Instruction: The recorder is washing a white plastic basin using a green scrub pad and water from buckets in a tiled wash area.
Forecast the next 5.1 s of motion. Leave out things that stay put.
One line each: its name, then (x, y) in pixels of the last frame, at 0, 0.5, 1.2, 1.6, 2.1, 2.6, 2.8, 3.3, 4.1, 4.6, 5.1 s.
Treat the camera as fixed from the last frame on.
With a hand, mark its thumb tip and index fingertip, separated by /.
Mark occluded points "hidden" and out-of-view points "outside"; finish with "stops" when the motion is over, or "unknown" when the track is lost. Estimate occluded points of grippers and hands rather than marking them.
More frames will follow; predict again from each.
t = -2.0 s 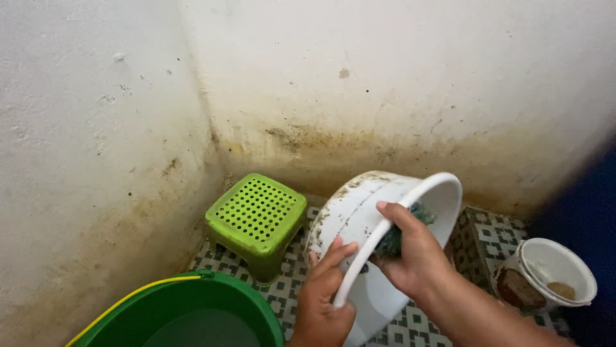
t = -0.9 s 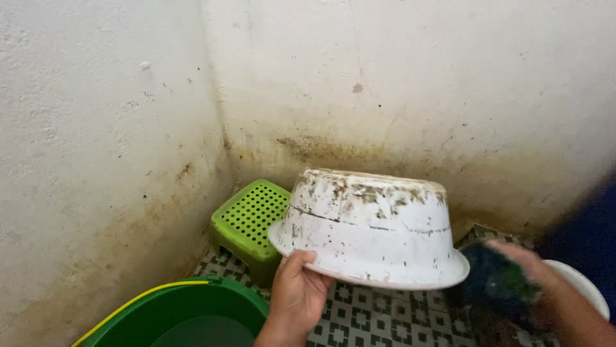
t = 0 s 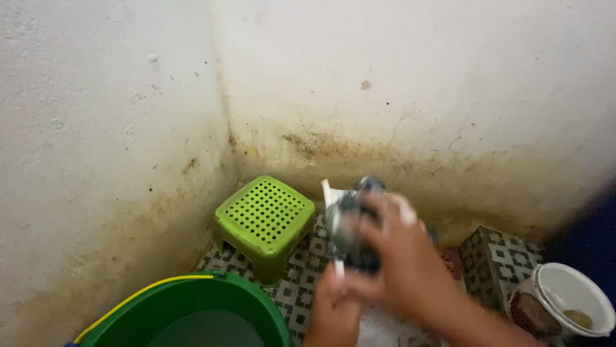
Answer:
white plastic basin: (380, 265) (370, 261) (400, 256) (411, 280) (375, 250) (343, 242) (382, 252) (417, 263) (318, 217) (326, 216) (312, 208)
dark green scrub pad: (361, 229) (363, 266) (388, 265) (396, 247) (368, 266) (363, 271) (380, 178) (416, 173) (352, 243) (335, 233) (362, 222)
left hand: (362, 292)/(363, 266) (350, 296)/(357, 256) (368, 308)/(386, 265) (362, 317)/(388, 271) (355, 297)/(369, 258) (329, 279)/(335, 237) (344, 290)/(355, 244) (356, 314)/(375, 258) (313, 261)/(321, 233) (283, 238)/(337, 219) (313, 257)/(317, 228)
right hand: (345, 258)/(363, 214) (366, 271)/(352, 241) (379, 283)/(363, 254) (396, 257)/(383, 219) (367, 304)/(360, 273) (366, 306)/(366, 279) (368, 201)/(375, 167) (407, 183)/(405, 170) (357, 302)/(347, 271) (341, 286)/(335, 275) (349, 249)/(360, 209)

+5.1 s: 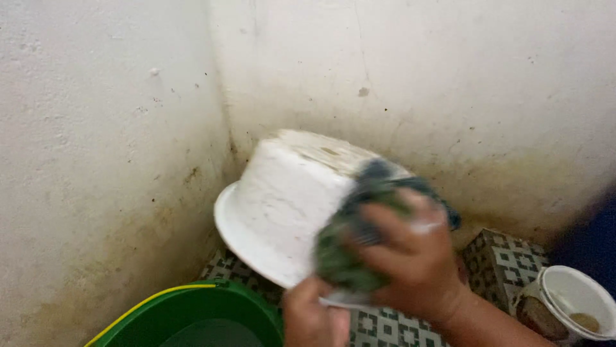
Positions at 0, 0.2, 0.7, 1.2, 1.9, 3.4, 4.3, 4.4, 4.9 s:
white plastic basin: (320, 214) (324, 243) (334, 231) (358, 220) (359, 252) (397, 226) (340, 211) (338, 208) (367, 247)
dark green scrub pad: (371, 229) (379, 217) (374, 257) (374, 244) (434, 187) (549, 138) (406, 216) (423, 187) (372, 203)
left hand: (321, 264)/(325, 234) (329, 291)/(329, 253) (351, 287)/(349, 248) (338, 290)/(355, 251) (301, 307)/(322, 259) (258, 236)/(284, 230) (287, 242)/(298, 225) (283, 237)/(297, 221) (327, 265)/(321, 245)
right hand: (357, 256)/(368, 217) (370, 235)/(373, 205) (366, 286)/(360, 269) (370, 262)/(365, 235) (425, 188)/(425, 183) (543, 145)/(536, 147) (393, 235)/(406, 218) (430, 206)/(436, 175) (381, 210)/(371, 168)

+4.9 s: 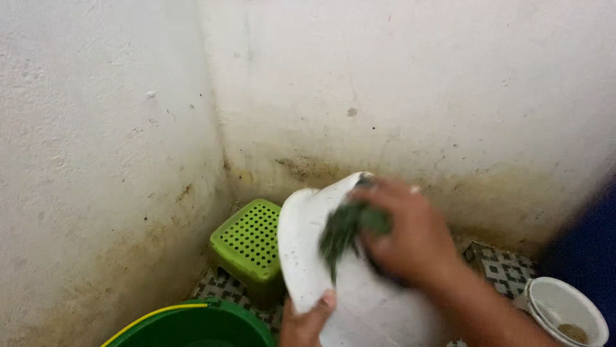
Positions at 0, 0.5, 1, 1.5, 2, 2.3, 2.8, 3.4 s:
white plastic basin: (358, 270) (362, 270) (361, 265) (329, 263) (345, 269) (343, 267) (352, 262) (328, 227)
dark green scrub pad: (358, 227) (392, 195) (443, 244) (391, 244) (379, 195) (414, 234) (412, 189) (408, 283)
left hand: (319, 289)/(313, 269) (341, 303)/(338, 280) (323, 312)/(330, 286) (308, 278)/(306, 271) (311, 290)/(309, 269) (299, 275)/(298, 261) (287, 277)/(288, 262) (303, 261)/(297, 258)
right hand: (367, 233)/(355, 193) (398, 215)/(399, 198) (429, 209)/(442, 219) (390, 243)/(402, 243) (378, 201)/(385, 194) (407, 226)/(417, 225) (407, 200)/(415, 182) (412, 268)/(418, 272)

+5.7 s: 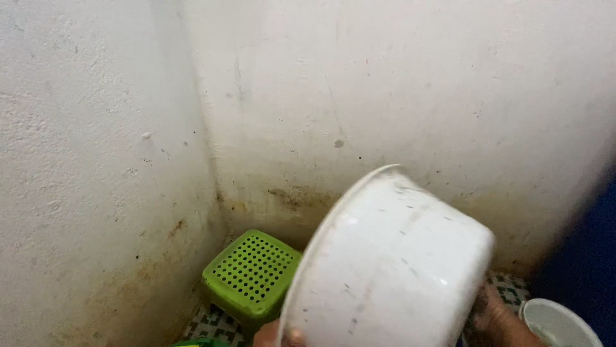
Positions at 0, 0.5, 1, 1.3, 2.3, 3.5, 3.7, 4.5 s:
white plastic basin: (390, 270) (407, 291) (393, 333) (374, 301) (369, 318) (358, 287) (319, 264) (370, 277)
dark green scrub pad: hidden hidden (402, 259) (384, 297) (364, 235) (334, 270) (336, 343) (439, 203)
right hand: (450, 278)/(449, 291) (450, 281)/(453, 288) (394, 266)/(401, 267) (334, 310)/(337, 295) (360, 261)/(367, 245) (347, 293)/(340, 267) outside (444, 214)/(435, 221)

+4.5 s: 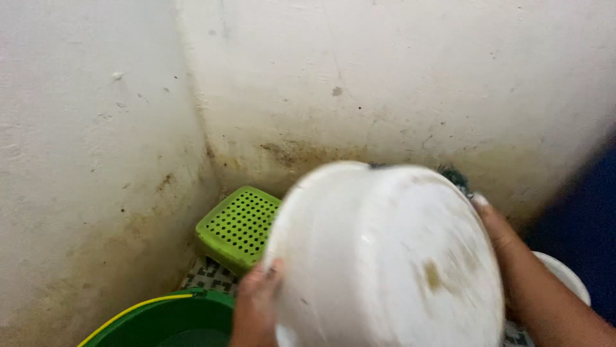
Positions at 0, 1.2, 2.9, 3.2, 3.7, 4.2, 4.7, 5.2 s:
white plastic basin: (380, 260) (303, 254) (420, 289) (358, 295) (348, 300) (338, 298) (349, 287) (329, 276)
dark green scrub pad: (454, 181) (355, 228) hidden (484, 275) stops
left hand: (281, 255)/(297, 254) (255, 265)/(263, 264) outside (277, 289)/(308, 291) (239, 316)/(255, 313) outside/(212, 342) (183, 342)/(188, 331) (254, 290)/(271, 288)
right hand: (460, 193)/(449, 200) (357, 245)/(366, 221) (422, 229)/(423, 229) (348, 278)/(346, 260) (315, 299)/(302, 273) (327, 285)/(318, 256) (359, 264)/(358, 247) (352, 241)/(353, 234)

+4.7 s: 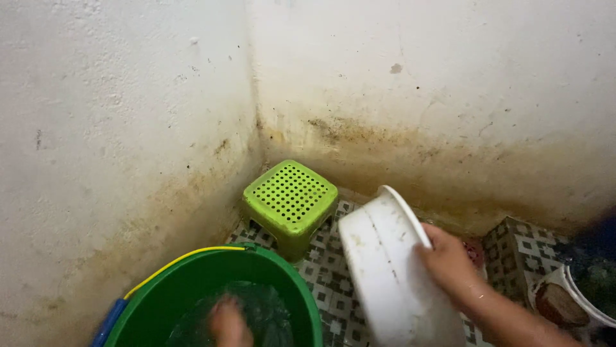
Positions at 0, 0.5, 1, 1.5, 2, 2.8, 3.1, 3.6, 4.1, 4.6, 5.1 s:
white plastic basin: (397, 270) (379, 254) (400, 262) (349, 270) (400, 259) (388, 281) (389, 285) (389, 285) (391, 269) (393, 251) (391, 255)
left hand: (232, 286)/(236, 280) (309, 251)/(323, 253) (292, 267)/(302, 271) (214, 309)/(225, 304) (336, 284)/(355, 291) (250, 269)/(258, 265) (246, 285)/(258, 285) (222, 302)/(227, 297) (260, 249)/(272, 254) (255, 278)/(264, 277) (240, 268)/(248, 263)
right hand: (413, 249)/(413, 232) (413, 223)/(411, 218) (438, 236)/(438, 244) (367, 267)/(368, 253) (370, 312)/(364, 296) (353, 343)/(348, 335) (338, 290)/(335, 296) (328, 278)/(332, 286) unknown

